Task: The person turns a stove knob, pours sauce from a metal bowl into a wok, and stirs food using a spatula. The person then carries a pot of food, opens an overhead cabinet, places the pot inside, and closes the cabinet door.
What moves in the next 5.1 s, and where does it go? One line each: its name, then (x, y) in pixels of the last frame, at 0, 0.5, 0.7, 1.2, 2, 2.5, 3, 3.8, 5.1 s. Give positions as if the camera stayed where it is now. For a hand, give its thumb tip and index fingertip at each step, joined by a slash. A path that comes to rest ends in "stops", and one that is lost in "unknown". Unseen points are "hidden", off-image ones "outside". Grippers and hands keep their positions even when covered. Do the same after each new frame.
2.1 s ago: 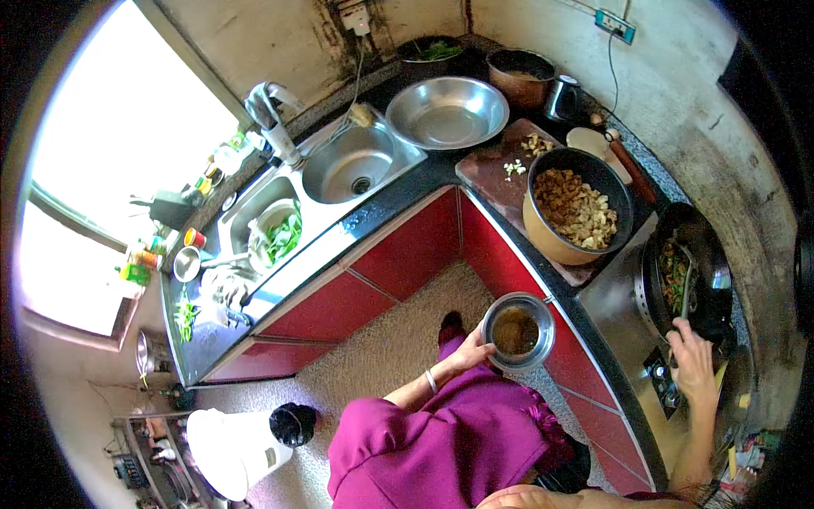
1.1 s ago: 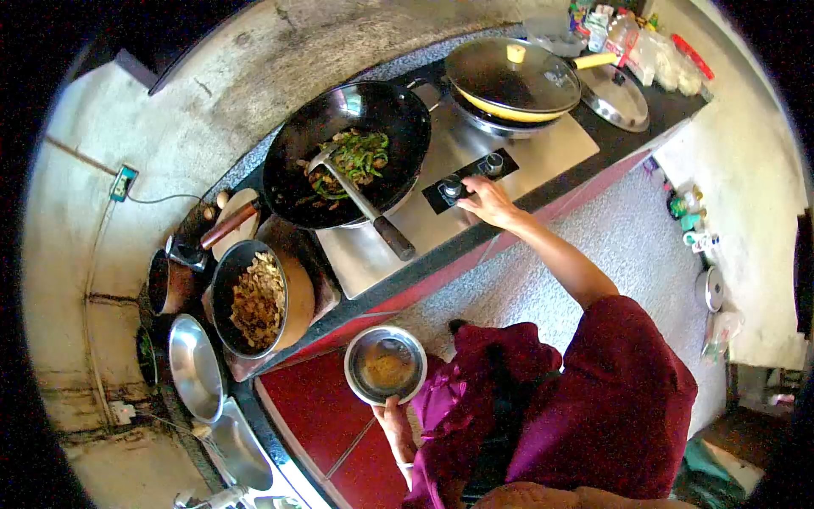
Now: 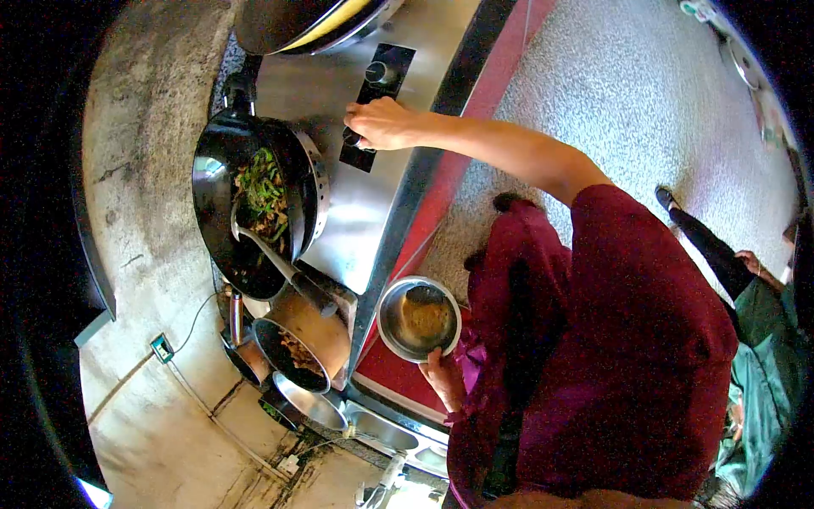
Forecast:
small steel bowl: (418, 319) (418, 314) (419, 317) (404, 354) (398, 449) (379, 447) (372, 439) (372, 447) (370, 451)
round stove knob: (355, 134) (355, 135) (359, 141) (352, 153) stops
left hand: (437, 352)/(428, 345) (439, 347)/(429, 338) (438, 348)/(427, 336) (427, 372)/(417, 363) (417, 452)/(411, 447) (409, 463)/(408, 460) (416, 480)/(417, 465) (398, 468)/(400, 466) (399, 466)/(400, 466)
right hand: (364, 142)/(363, 125) (364, 145)/(361, 125) (362, 147)/(353, 123) (374, 181)/(355, 176) (390, 448)/(392, 438) (371, 438)/(372, 438) (363, 432)/(363, 430) (365, 441)/(366, 437) (361, 446)/(363, 440)

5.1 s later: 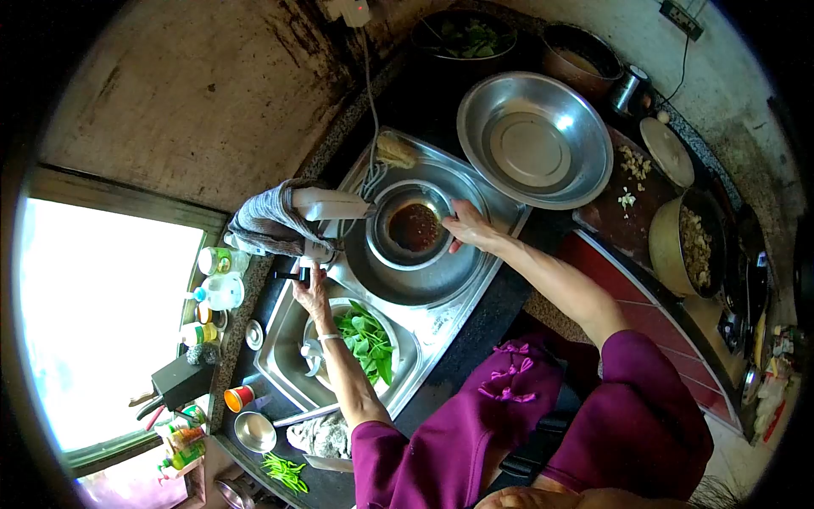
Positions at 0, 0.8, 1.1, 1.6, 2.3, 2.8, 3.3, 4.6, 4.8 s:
small steel bowl: (412, 225) (426, 231) (428, 232) (474, 257) (533, 292) (618, 371) (669, 374) (689, 345) (692, 349)
black faucet lever: (291, 276) (295, 274) (303, 271) (295, 274) (309, 275) (309, 275) hidden hidden hidden
left hand: (313, 264)/(304, 262) (299, 265)/(305, 261) (285, 267)/(304, 261) (280, 267)/(306, 263) (323, 301)/(328, 291) (608, 394)/(602, 375) (650, 380)/(650, 368) (688, 363)/(681, 354) (690, 370)/(682, 361)
right hand: (446, 217)/(444, 215) (458, 223)/(461, 224) (459, 228)/(460, 228) (512, 256)/(503, 251) (566, 299)/(559, 298) (634, 377)/(630, 376) (684, 396)/(677, 386) (723, 329)/(726, 319) (716, 323)/(721, 315)

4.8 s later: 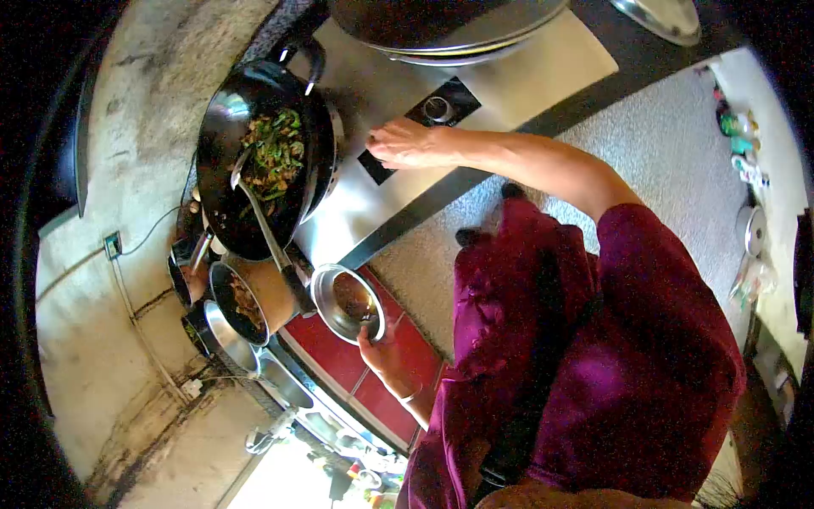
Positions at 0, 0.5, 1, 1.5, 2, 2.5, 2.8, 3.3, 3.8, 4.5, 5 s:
small steel bowl: (347, 304) (337, 306) (339, 310) (345, 309) (352, 310) (354, 302) (352, 305) (344, 321) (335, 329) (310, 337) (316, 332)
metal spatula with dark handle: (270, 238) (270, 238) (270, 238) (270, 238) (270, 238) (270, 238) (270, 238) (270, 238) (270, 238) (214, 227) (222, 106)
round stove knob: (380, 151) (376, 150) (374, 150) (374, 150) (389, 146) (390, 146) (394, 141) (391, 145) (380, 163) stops
left hand: (361, 328)/(366, 313) (351, 332)/(359, 314) (364, 331)/(361, 323) (365, 333)/(368, 321) (369, 334)/(376, 317) (367, 326)/(371, 310) (367, 329)/(373, 315) (365, 343)/(365, 332) (344, 355)/(355, 343) (317, 365)/(324, 352) (317, 360)/(323, 350)
right hand: (385, 160)/(374, 147) (383, 156)/(383, 150) (374, 154)/(380, 153) (371, 158)/(379, 154) (389, 157)/(373, 145) (386, 163)/(375, 144) (386, 158)/(375, 144) (383, 161)/(372, 148) (374, 190)/(345, 169) (213, 275)/(205, 280) (152, 117)/(169, 113)

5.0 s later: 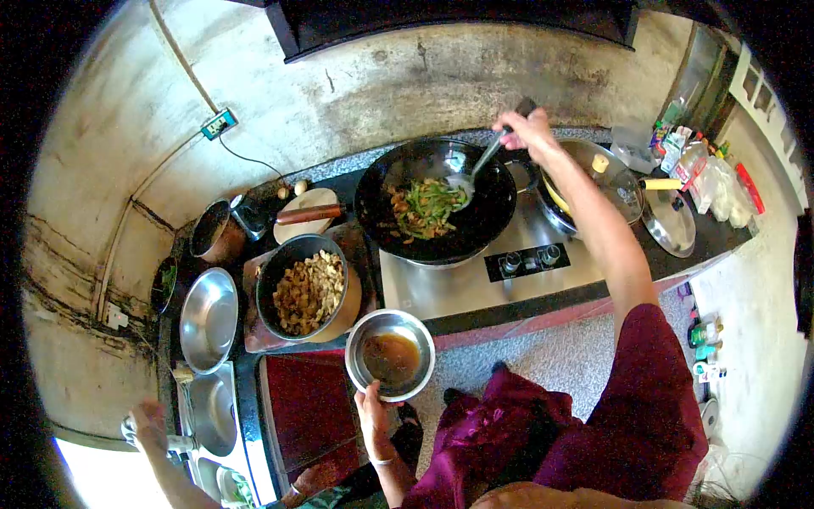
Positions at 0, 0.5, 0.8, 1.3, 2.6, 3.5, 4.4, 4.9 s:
small steel bowl: (389, 355) (391, 345) (394, 340) (386, 319) (355, 194) (395, 187) (384, 187) (383, 170)
metal spatula with dark handle: (490, 153) (448, 164) (446, 196) (489, 214) (461, 219) (510, 196) (497, 195) (479, 195)
left hand: (371, 382)/(373, 381) (375, 374)/(376, 373) (382, 370)/(381, 369) (365, 349)/(370, 347) (325, 205)/(328, 213) (365, 193)/(369, 206) (357, 187)/(359, 198) (359, 173)/(359, 182)
right hand: (500, 114)/(501, 124) (462, 176)/(458, 171) (478, 211)/(471, 210) (535, 229)/(527, 222) (492, 257)/(480, 248) (557, 171)/(550, 176) (545, 163)/(536, 172) (531, 157)/(521, 171)

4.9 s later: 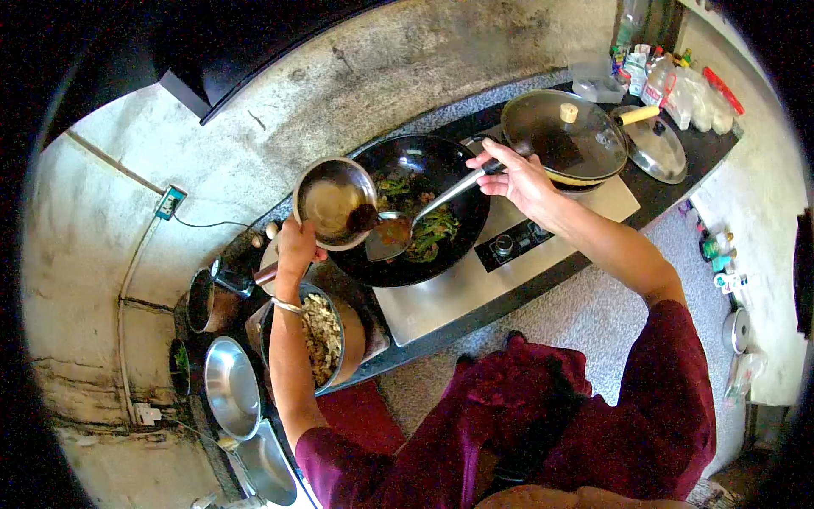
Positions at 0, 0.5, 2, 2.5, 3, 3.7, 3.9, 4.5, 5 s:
small steel bowl: (336, 204) (328, 193) (361, 205) (361, 153) (324, 200) (328, 209) (316, 205) (332, 202) (321, 204)
metal spatula with dark handle: (445, 197) (487, 167) (504, 182) (506, 168) (429, 195) (447, 258) (434, 207) (443, 236) (469, 276)
left hand: (311, 217)/(315, 224) (302, 214)/(310, 225) (328, 221)/(333, 220) (338, 172)/(322, 150) (295, 227)/(278, 205) (301, 236)/(286, 215) (292, 235)/(275, 216) (306, 228)/(289, 208) (298, 233)/(282, 217)
right hand: (488, 142)/(482, 160) (524, 116)/(515, 134) (516, 151)/(513, 157) (524, 168)/(518, 173) (428, 202)/(421, 199) (500, 288)/(487, 281) (472, 240)/(462, 235) (490, 274)/(465, 266) (533, 323)/(506, 311)

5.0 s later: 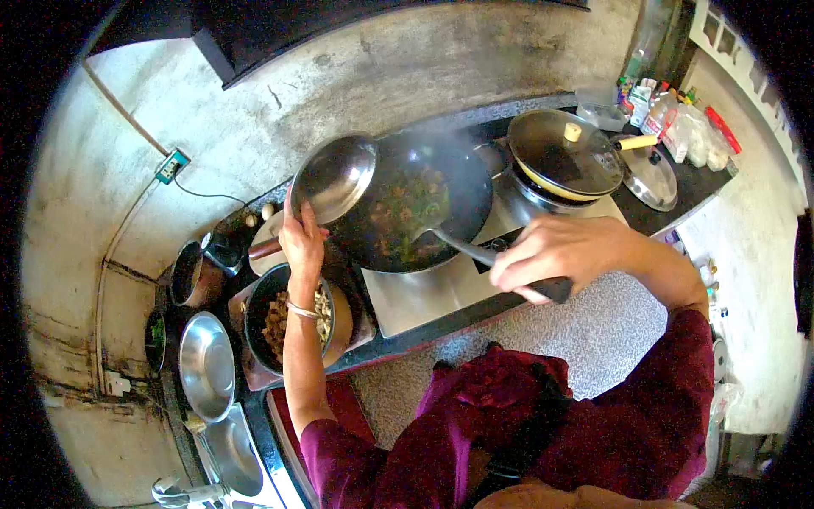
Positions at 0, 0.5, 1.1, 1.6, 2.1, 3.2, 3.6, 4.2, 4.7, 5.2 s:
metal spatula with dark handle: (481, 253) (454, 187) (462, 179) (453, 190) (457, 208) (461, 229) (441, 181) (448, 178) (452, 177) (445, 233)
right hand: (537, 302)/(513, 289) (464, 191)/(458, 187) (472, 189)/(466, 186) (463, 199)/(459, 196) (499, 193)/(489, 200) (515, 260)/(508, 257) (459, 200)/(453, 199) (472, 168)/(462, 173) (473, 160)/(465, 165) (481, 265)/(474, 258)

